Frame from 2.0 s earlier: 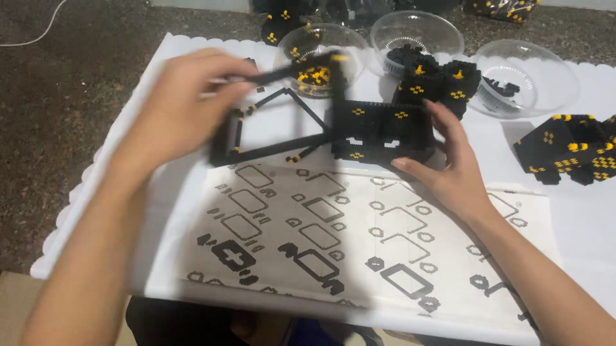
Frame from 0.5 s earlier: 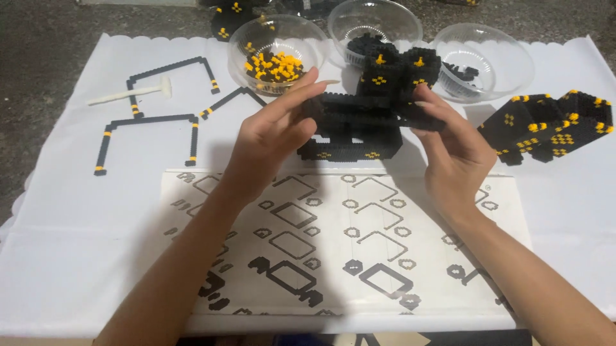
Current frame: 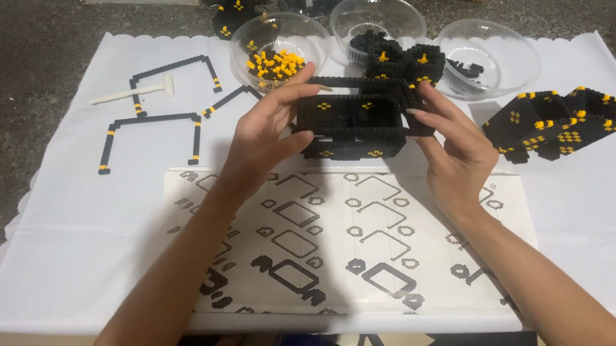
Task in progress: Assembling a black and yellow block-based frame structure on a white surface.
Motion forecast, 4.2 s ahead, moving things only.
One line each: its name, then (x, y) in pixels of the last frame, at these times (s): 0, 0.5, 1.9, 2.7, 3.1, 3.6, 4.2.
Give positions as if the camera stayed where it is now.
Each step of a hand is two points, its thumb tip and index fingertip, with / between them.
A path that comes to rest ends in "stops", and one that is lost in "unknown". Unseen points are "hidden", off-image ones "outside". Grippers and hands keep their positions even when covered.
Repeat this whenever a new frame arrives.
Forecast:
rectangular black block frame with yellow corners: (361, 106) (360, 114) (365, 114) (265, 100) (358, 109) (329, 83) (209, 77)
left hand: (311, 136)/(317, 93) (315, 119)/(320, 96) (329, 177)/(319, 86) (247, 175)/(203, 61) (329, 169)/(308, 68) (307, 144)/(266, 50) (201, 144)/(114, 25)
right hand: (416, 123)/(417, 113) (391, 139)/(395, 124) (384, 143)/(423, 74) (370, 156)/(394, 89) (381, 149)/(398, 98) (375, 156)/(399, 90) (373, 157)/(392, 91)

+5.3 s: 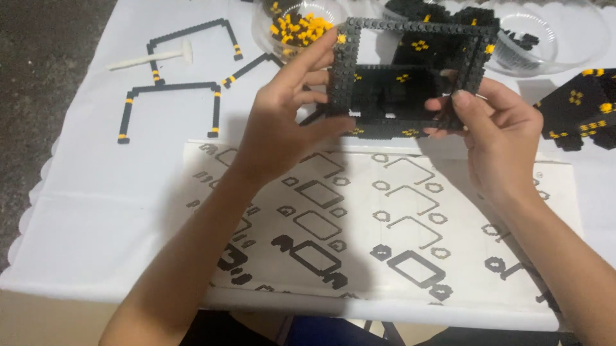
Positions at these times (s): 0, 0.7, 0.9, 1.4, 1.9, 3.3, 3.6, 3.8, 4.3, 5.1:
rectangular black block frame with yellow corners: (409, 75) (407, 78) (406, 81) (399, 88) (395, 93) (390, 92) stops
left hand: (355, 123)/(330, 35) (338, 107)/(327, 65) (338, 104)/(324, 63) (325, 87)/(327, 78) (312, 86)/(320, 83) (312, 84)/(326, 80) (310, 81)/(323, 79) (310, 76)/(325, 76) (322, 90)/(319, 75) (322, 85)/(319, 68)
right hand: (457, 95)/(449, 88) (462, 92)/(474, 60) (462, 95)/(475, 64) (456, 102)/(466, 84) (447, 115)/(466, 95) (445, 106)/(448, 87) (452, 106)/(445, 87) (456, 104)/(445, 87) (454, 104)/(439, 90) (453, 101)/(437, 90)

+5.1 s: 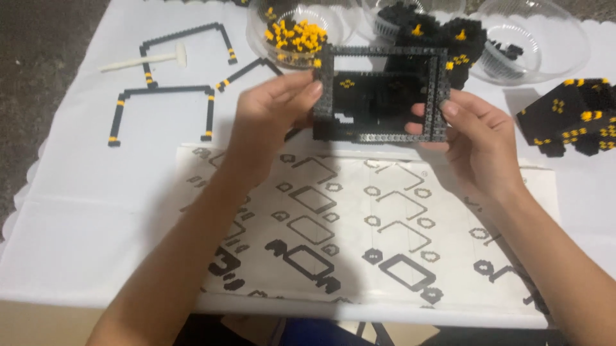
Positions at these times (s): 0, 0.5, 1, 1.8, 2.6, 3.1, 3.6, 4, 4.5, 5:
rectangular black block frame with yellow corners: (381, 94) (436, 49) (424, 54) (427, 50) (399, 80) (396, 81) (392, 86) (390, 87) (385, 90) (382, 94)
left hand: (318, 91)/(315, 74) (345, 121)/(349, 102) (335, 120)/(342, 103) (335, 142)/(343, 78) (343, 124)/(318, 45) (339, 122)/(335, 70) (341, 124)/(337, 76) (333, 121)/(335, 72) (329, 118)/(331, 71) (329, 122)/(329, 77)
right hand: (444, 108)/(428, 97) (495, 76)/(480, 78) (491, 82)/(470, 76) (483, 83)/(466, 74) (464, 93)/(470, 54) (466, 90)/(473, 61) (459, 89)/(459, 72) (448, 97)/(457, 70) (442, 101)/(452, 68) (440, 100)/(450, 72)

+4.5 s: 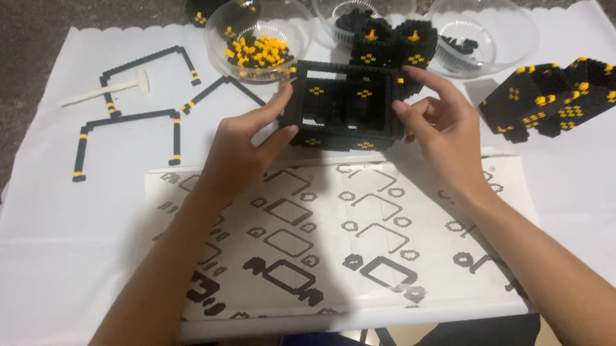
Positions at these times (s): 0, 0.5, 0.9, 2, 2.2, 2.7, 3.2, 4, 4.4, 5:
rectangular black block frame with yellow corners: (344, 99) (342, 103) (342, 104) (339, 105) (339, 105) (338, 106) (336, 105) (337, 104) (329, 104) (322, 115)
black block box with yellow flower marks: (342, 114) (342, 114) (342, 114) (342, 114) (342, 114) (342, 114) (342, 114) (337, 113) (330, 112) (326, 126)
left hand: (292, 133)/(288, 86) (293, 136)/(287, 92) (294, 138)/(288, 97) (303, 143)/(295, 101) (299, 139)/(298, 108) (287, 142)/(297, 107) (273, 137)/(293, 110) (284, 112)/(273, 80) (269, 106)/(285, 75) (273, 102)/(278, 76)
right hand: (400, 104)/(406, 71) (398, 104)/(405, 75) (398, 103)/(403, 78) (398, 103)/(393, 77) (392, 110)/(382, 90) (389, 109)/(380, 89) (399, 100)/(385, 82) (391, 106)/(384, 85) (367, 168)/(398, 80) (350, 168)/(394, 83)

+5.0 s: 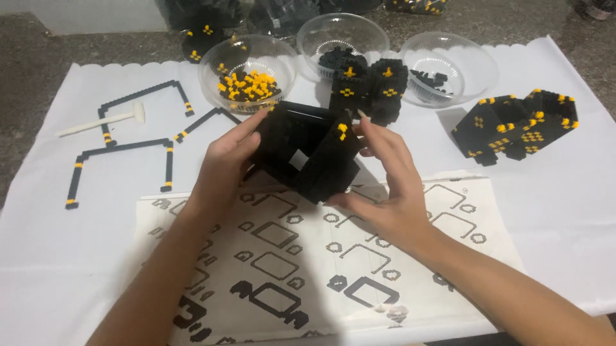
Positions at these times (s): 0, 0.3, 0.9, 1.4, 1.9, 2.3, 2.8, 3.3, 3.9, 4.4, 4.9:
rectangular black block frame with yellow corners: (303, 146) (297, 148) (292, 151) (303, 157) (313, 132) (322, 132) (319, 139) stops
black block box with yellow flower marks: (308, 156) (302, 158) (298, 164) (303, 170) (312, 143) (320, 140) (318, 146) stops
left hand: (258, 135)/(264, 111) (258, 136)/(267, 110) (258, 134)/(271, 110) (264, 135)/(279, 116) (262, 129)/(266, 113) (267, 135)/(264, 117) (276, 137)/(261, 113) (263, 145)/(262, 119) (264, 144)/(263, 122) (269, 147)/(264, 114) (265, 148)/(265, 113)
right hand: (329, 195)/(363, 120) (330, 202)/(360, 128) (327, 212)/(350, 144) (333, 208)/(356, 135) (358, 155)/(363, 113) (380, 137)/(374, 114) (362, 131)/(350, 134) (371, 132)/(354, 136) (364, 134)/(347, 131) (368, 132)/(356, 115) (366, 134)/(359, 113)

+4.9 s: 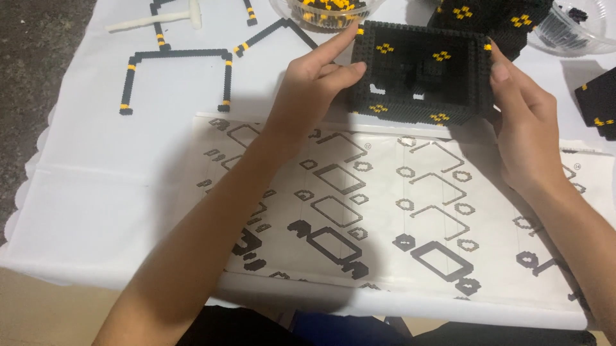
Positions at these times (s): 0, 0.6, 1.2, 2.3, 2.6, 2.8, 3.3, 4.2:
rectangular black block frame with yellow corners: (423, 68) (423, 67) (415, 56) (414, 50) (425, 56) (425, 62) (433, 59) (435, 40)
black block box with yellow flower marks: (418, 77) (418, 75) (406, 67) (404, 67) (413, 71) (413, 74) (419, 78) (419, 78)
left hand: (357, 68)/(359, 22) (359, 66)/(362, 20) (344, 56)/(344, 25) (336, 51)/(343, 30) (360, 54)/(346, 25) (366, 42)/(353, 26) (368, 49)/(358, 20) (372, 35)/outside
right hand: (498, 66)/(483, 39) (501, 68)/(488, 38) (509, 80)/(530, 28) (472, 124)/(544, 15) (545, 88)/(531, 23) (553, 48)/(473, 29) (472, 80)/(519, 14) (443, 158)/(545, 30)

